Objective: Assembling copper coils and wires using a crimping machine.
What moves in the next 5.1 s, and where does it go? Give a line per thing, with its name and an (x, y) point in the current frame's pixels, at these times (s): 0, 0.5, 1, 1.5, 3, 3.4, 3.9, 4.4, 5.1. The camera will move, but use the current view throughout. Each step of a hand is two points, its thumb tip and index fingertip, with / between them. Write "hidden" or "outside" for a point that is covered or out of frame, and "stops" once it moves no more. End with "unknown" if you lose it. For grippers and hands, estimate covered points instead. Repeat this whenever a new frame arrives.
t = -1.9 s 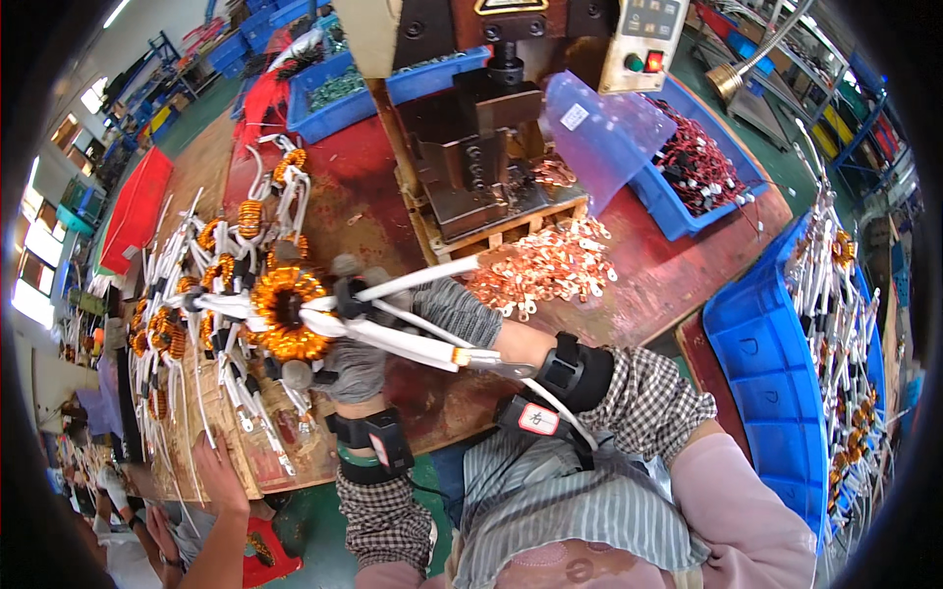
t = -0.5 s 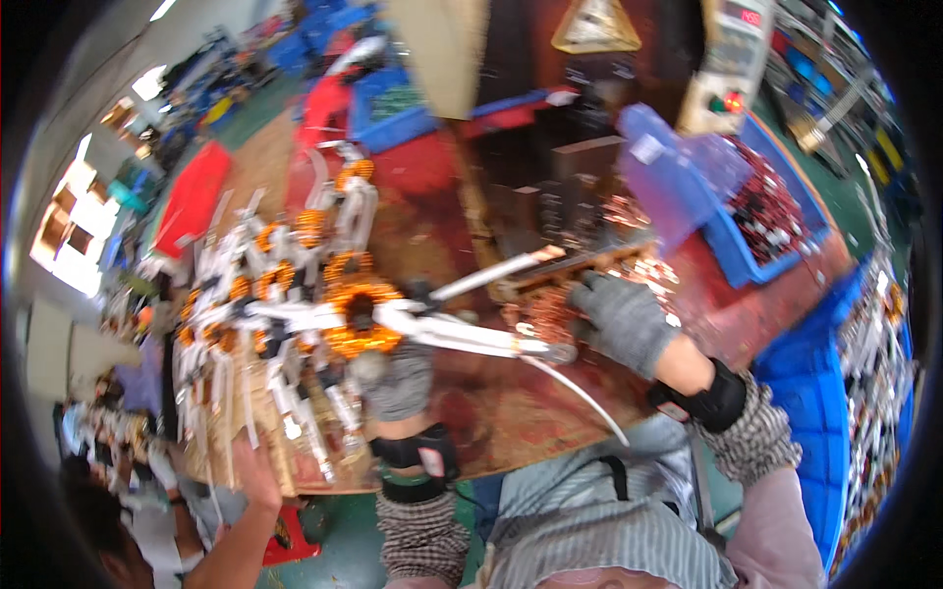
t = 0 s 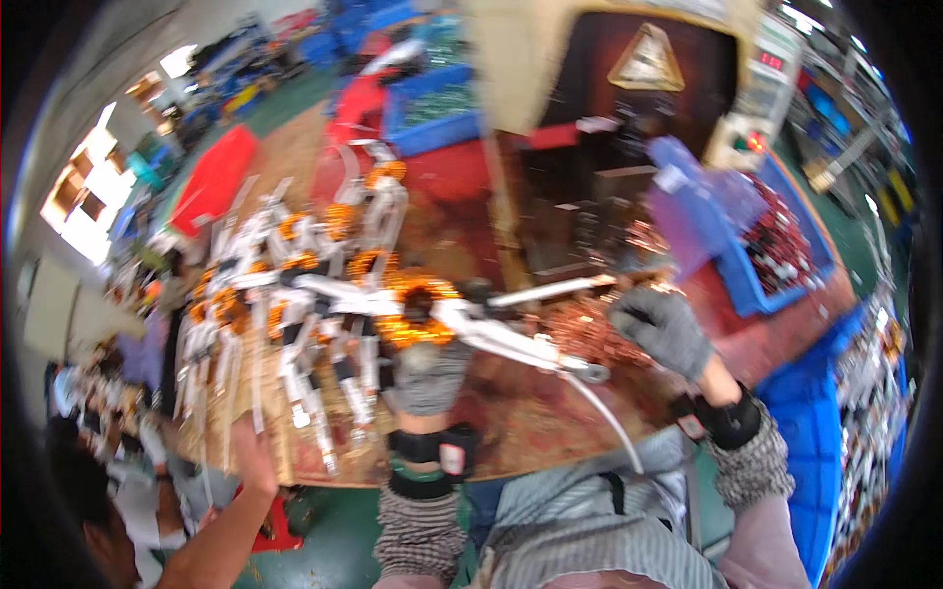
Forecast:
copper toroidal coil with white leads: (417, 309) (403, 310) (398, 309) (398, 310) (379, 285) (378, 285) (378, 285) (413, 342) (297, 266)
small copper ring terminal: (616, 292) (610, 287) (609, 287) (586, 293) (554, 252) (551, 249) hidden hidden (461, 227)
left hand: (413, 348)/(441, 292) (406, 351)/(436, 293) (393, 348)/(426, 291) (402, 350)/(429, 291) (396, 292)/(416, 258) unknown
right hand: (619, 321)/(618, 315) (645, 297)/(633, 286) (643, 296)/(635, 287) (621, 285)/(615, 277) (604, 242)/(597, 233) (604, 238)/(601, 231) (651, 210)/(642, 210) (619, 375)/(609, 373) (594, 393)/(585, 371)

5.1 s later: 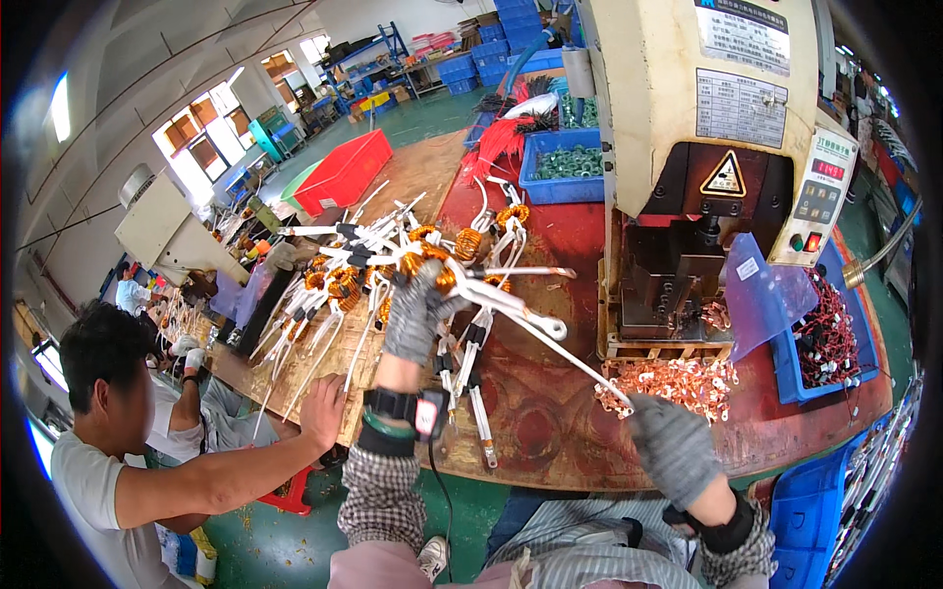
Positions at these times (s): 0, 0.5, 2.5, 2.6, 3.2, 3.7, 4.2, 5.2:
copper toroidal coil with white leads: (424, 268) (455, 280) stops
small copper ring terminal: hidden hidden (650, 359) (650, 357) (662, 323) (668, 309) (668, 307) hidden
left hand: (431, 265)/(439, 259) (635, 379)/(631, 355) (630, 363)/(636, 350) (632, 363)/(639, 350) (599, 325)/(615, 313) (602, 318)/(615, 304) (600, 317)/(612, 303) (579, 345)/(597, 326)
right hand: (638, 427)/(635, 407) (635, 383)/(644, 385) (665, 365)/(656, 356) (663, 362)/(653, 354) (675, 327)/(674, 323) (680, 307)/(679, 300) (679, 308)/(678, 304) (652, 360)/(654, 355)

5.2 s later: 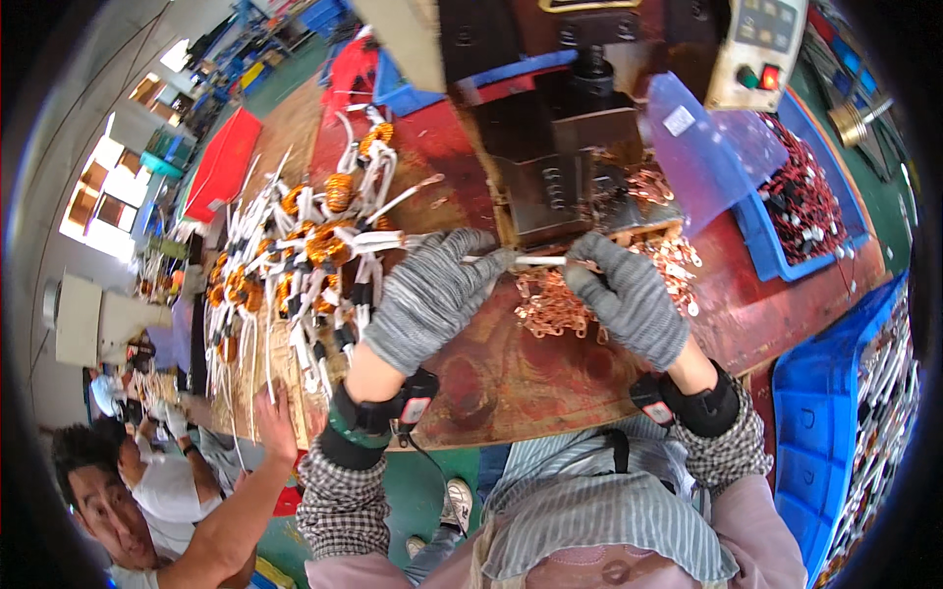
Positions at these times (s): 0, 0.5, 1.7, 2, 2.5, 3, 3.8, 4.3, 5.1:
copper toroidal coil with white leads: (329, 244) (326, 245) (517, 392) hidden hidden hidden hidden hidden hidden
copper toroidal coil with white leads: (377, 138) (377, 138) (377, 138) (377, 138) (377, 138) (377, 138) (377, 138) (377, 138) (379, 162)
copper toroidal coil with white leads: hidden hidden hidden hidden (314, 276) (314, 276) (358, 232) (406, 220) hidden
left hand: (473, 276)/(488, 246) (349, 262)/(344, 222) outside outside (365, 395)/(358, 353) (393, 314)/(376, 282) (368, 332)/(362, 323) (382, 325)/(375, 315) (354, 228)/(355, 214)
right hand: (573, 271)/(577, 262) (586, 267)/(581, 285) (757, 530)/(796, 499) unknown

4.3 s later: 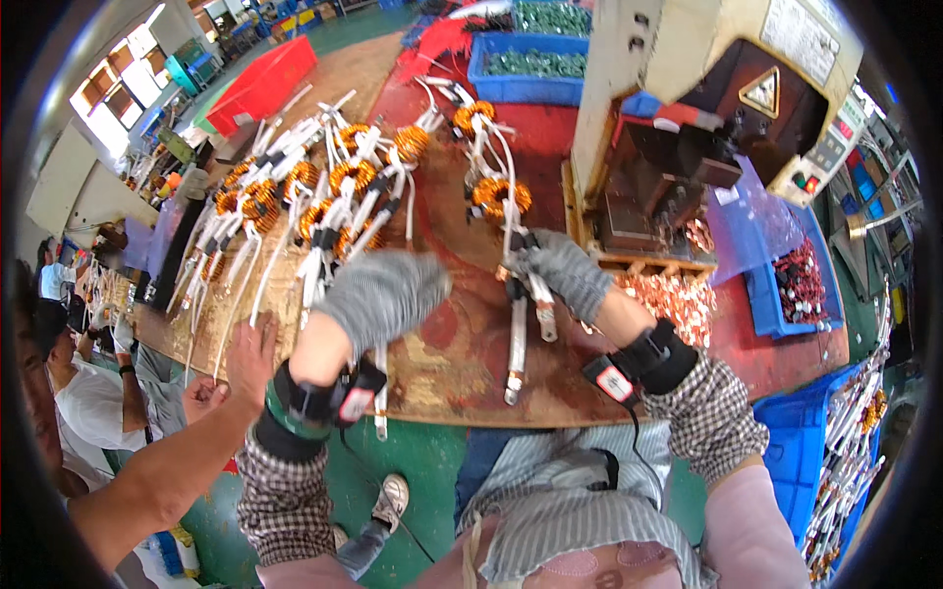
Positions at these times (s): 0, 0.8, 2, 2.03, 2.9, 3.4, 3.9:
copper toroidal coil with white leads: (473, 118) (466, 131) (540, 217) (547, 215) (589, 348) (546, 302) (527, 304)
copper toroidal coil with white leads: (501, 196) hidden (451, 220) stops
left hand: (448, 286)/(433, 276) (462, 181)/(463, 169) (478, 251)/(527, 220) (480, 260)/(528, 227) (598, 416)/(619, 327) (545, 387)/(573, 300) (486, 381)/(535, 287)
right hand: (508, 261)/(517, 263) (484, 187)/(461, 211) (793, 279)/(716, 289) (791, 304)/(723, 309) (713, 400)/(706, 379) (781, 357)/(766, 378) (677, 380)/(674, 359)

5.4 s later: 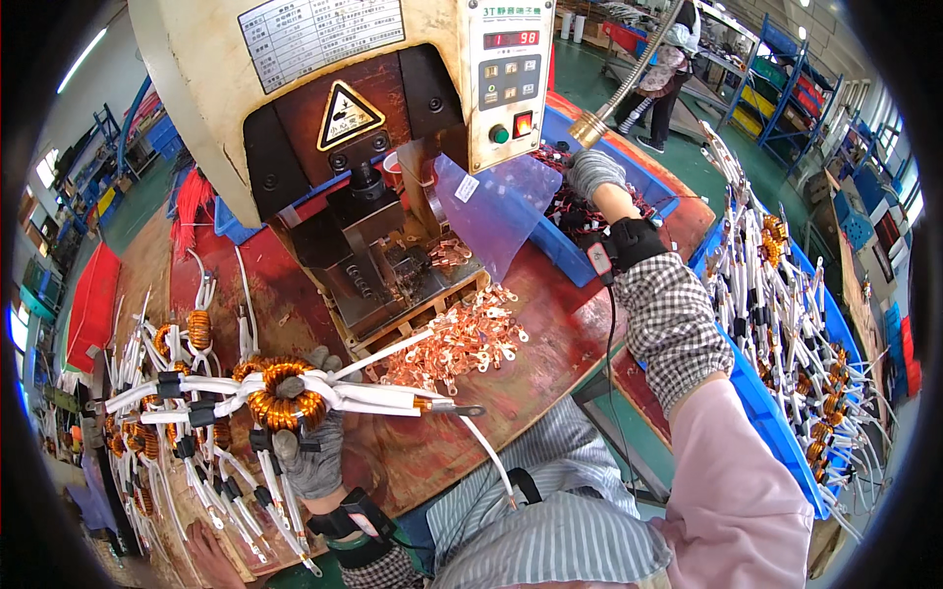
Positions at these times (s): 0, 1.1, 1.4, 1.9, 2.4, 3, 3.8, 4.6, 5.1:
copper toroidal coil with white leads: (287, 398) (294, 444) (295, 439) (293, 445) (287, 441) (289, 440) (301, 423) (258, 468) (252, 383)
black sensor with red twisted wire: hidden (507, 344) (506, 338) (501, 341) (502, 345) (490, 351) (458, 363) (314, 457) (301, 367)
left hand: (277, 444)/(278, 368) (317, 513)/(267, 400) (297, 494)/(280, 397) (293, 473)/(297, 397) (297, 505)/(265, 400) (294, 483)/(274, 412) (292, 438)/(289, 411) (256, 541)/(262, 436) (221, 440)/(241, 364)
right hand: (565, 170)/(578, 167) (559, 302)/(534, 314) (559, 296)/(535, 309) (560, 318)/(534, 330) (563, 312)/(540, 330) (552, 327)/(532, 340) (478, 382)/(479, 352) (390, 379)/(414, 369) (458, 372)/(459, 361)

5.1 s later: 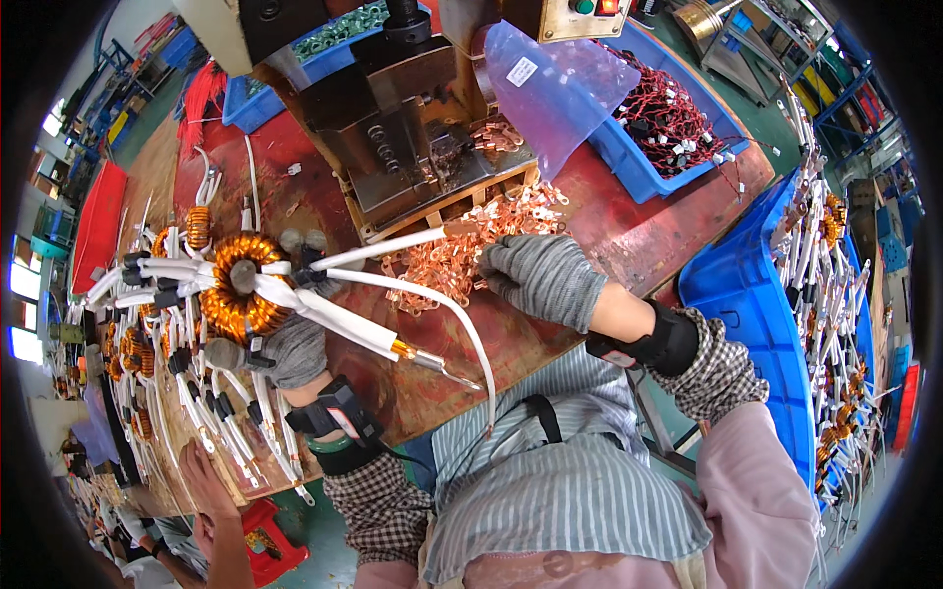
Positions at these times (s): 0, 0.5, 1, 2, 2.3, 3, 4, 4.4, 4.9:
copper toroidal coil with white leads: (246, 286) (259, 277) (259, 277) (253, 259) (250, 262) (249, 261) (252, 273) (274, 343) (295, 359)
black sensor with red twisted wire: (306, 265) (309, 254) (313, 253) (307, 234) (300, 237) (298, 238) (309, 259) (354, 342) (351, 321)
small copper ring terminal: hidden (487, 237) (448, 204) (430, 179) (425, 172) (424, 162) (451, 222) (549, 408) hidden
left hand: (208, 357)/(235, 263) (221, 329)/(246, 280) (225, 332)/(252, 268) (233, 294)/(234, 232) (226, 292)/(235, 234) (223, 293)/(228, 243) (212, 330)/(239, 247) (229, 416)/(315, 293) (252, 421)/(292, 326)
right hand: (493, 281)/(495, 268) (500, 244)/(497, 238) (477, 202)/(461, 196) (452, 169)/(441, 167) (448, 157)/(437, 154) (442, 146)/(434, 142) (505, 172)/(480, 178) (411, 408)/(407, 401) (377, 369)/(364, 319)

